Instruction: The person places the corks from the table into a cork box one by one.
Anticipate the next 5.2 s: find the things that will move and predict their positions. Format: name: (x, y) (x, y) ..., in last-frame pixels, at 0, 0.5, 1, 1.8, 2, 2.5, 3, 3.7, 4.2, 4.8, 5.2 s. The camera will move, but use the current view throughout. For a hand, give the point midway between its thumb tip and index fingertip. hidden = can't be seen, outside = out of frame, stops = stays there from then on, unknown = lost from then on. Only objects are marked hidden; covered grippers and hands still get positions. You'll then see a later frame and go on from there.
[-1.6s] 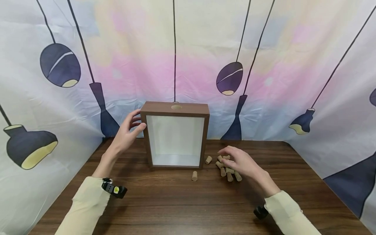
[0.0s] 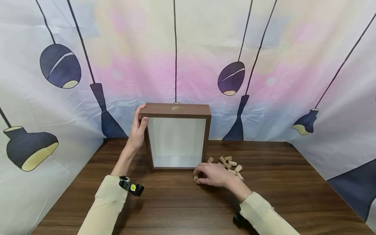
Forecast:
tan cork: (196, 178) (195, 174) (192, 157) (188, 131) (186, 121) (180, 110) (178, 105) (172, 156) stops
right hand: (191, 179) (190, 174) (188, 159) (183, 132) (182, 123) (177, 110) (172, 107) (181, 109) (202, 114) (215, 129) (221, 141)

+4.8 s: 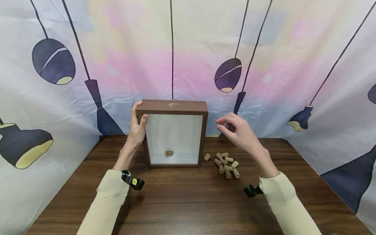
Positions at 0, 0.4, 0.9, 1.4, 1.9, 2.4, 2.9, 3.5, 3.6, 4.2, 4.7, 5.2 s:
tan cork: (234, 165) (234, 165) (234, 165) (234, 165) (234, 165) (235, 165) (235, 164) (235, 159) (234, 157) (233, 150) (232, 140) (226, 124)
right hand: (212, 126) (218, 138) (224, 148) (226, 156) (229, 162) (230, 165) (231, 164) (232, 159) (232, 157) (231, 151) (230, 141) (224, 126)

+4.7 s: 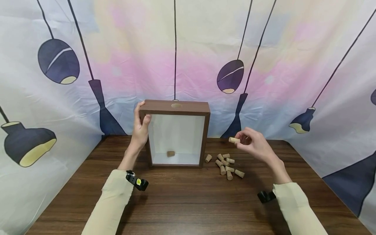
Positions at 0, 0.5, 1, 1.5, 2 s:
tan cork: (234, 140) (229, 125) (219, 109) (202, 99) (186, 98)
right hand: (232, 142) (227, 127) (217, 110) (201, 100) (185, 98)

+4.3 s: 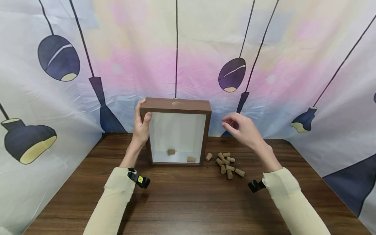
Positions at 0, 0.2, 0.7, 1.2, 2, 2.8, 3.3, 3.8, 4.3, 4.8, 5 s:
tan cork: (240, 172) (240, 172) (240, 172) (240, 172) (239, 173) (238, 165) (235, 149) (230, 132) (222, 117) (207, 105) (202, 102)
right hand: (218, 124) (220, 129) (228, 142) (230, 153) (232, 167) (233, 164) (230, 148) (226, 133) (217, 118) (203, 106) (197, 102)

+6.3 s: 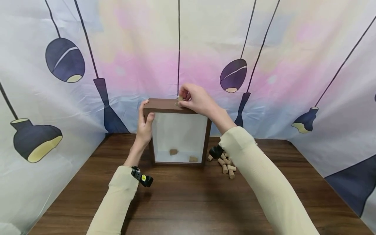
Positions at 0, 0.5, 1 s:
tan cork: (180, 100) (180, 128) (193, 153)
right hand: (175, 101) (176, 102) (192, 105)

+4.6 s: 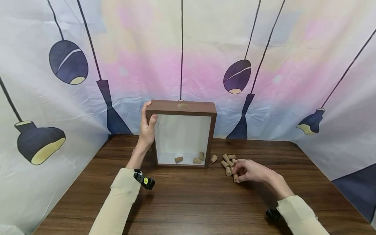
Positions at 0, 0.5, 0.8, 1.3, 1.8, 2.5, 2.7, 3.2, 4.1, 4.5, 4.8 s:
tan cork: (236, 178) (236, 168) (233, 161) (230, 149) (226, 132) (217, 114) (211, 108) (196, 105) (181, 105) stops
right hand: (231, 178) (230, 169) (228, 161) (227, 150) (222, 134) (214, 115) (208, 111) (193, 106) (176, 106) stops

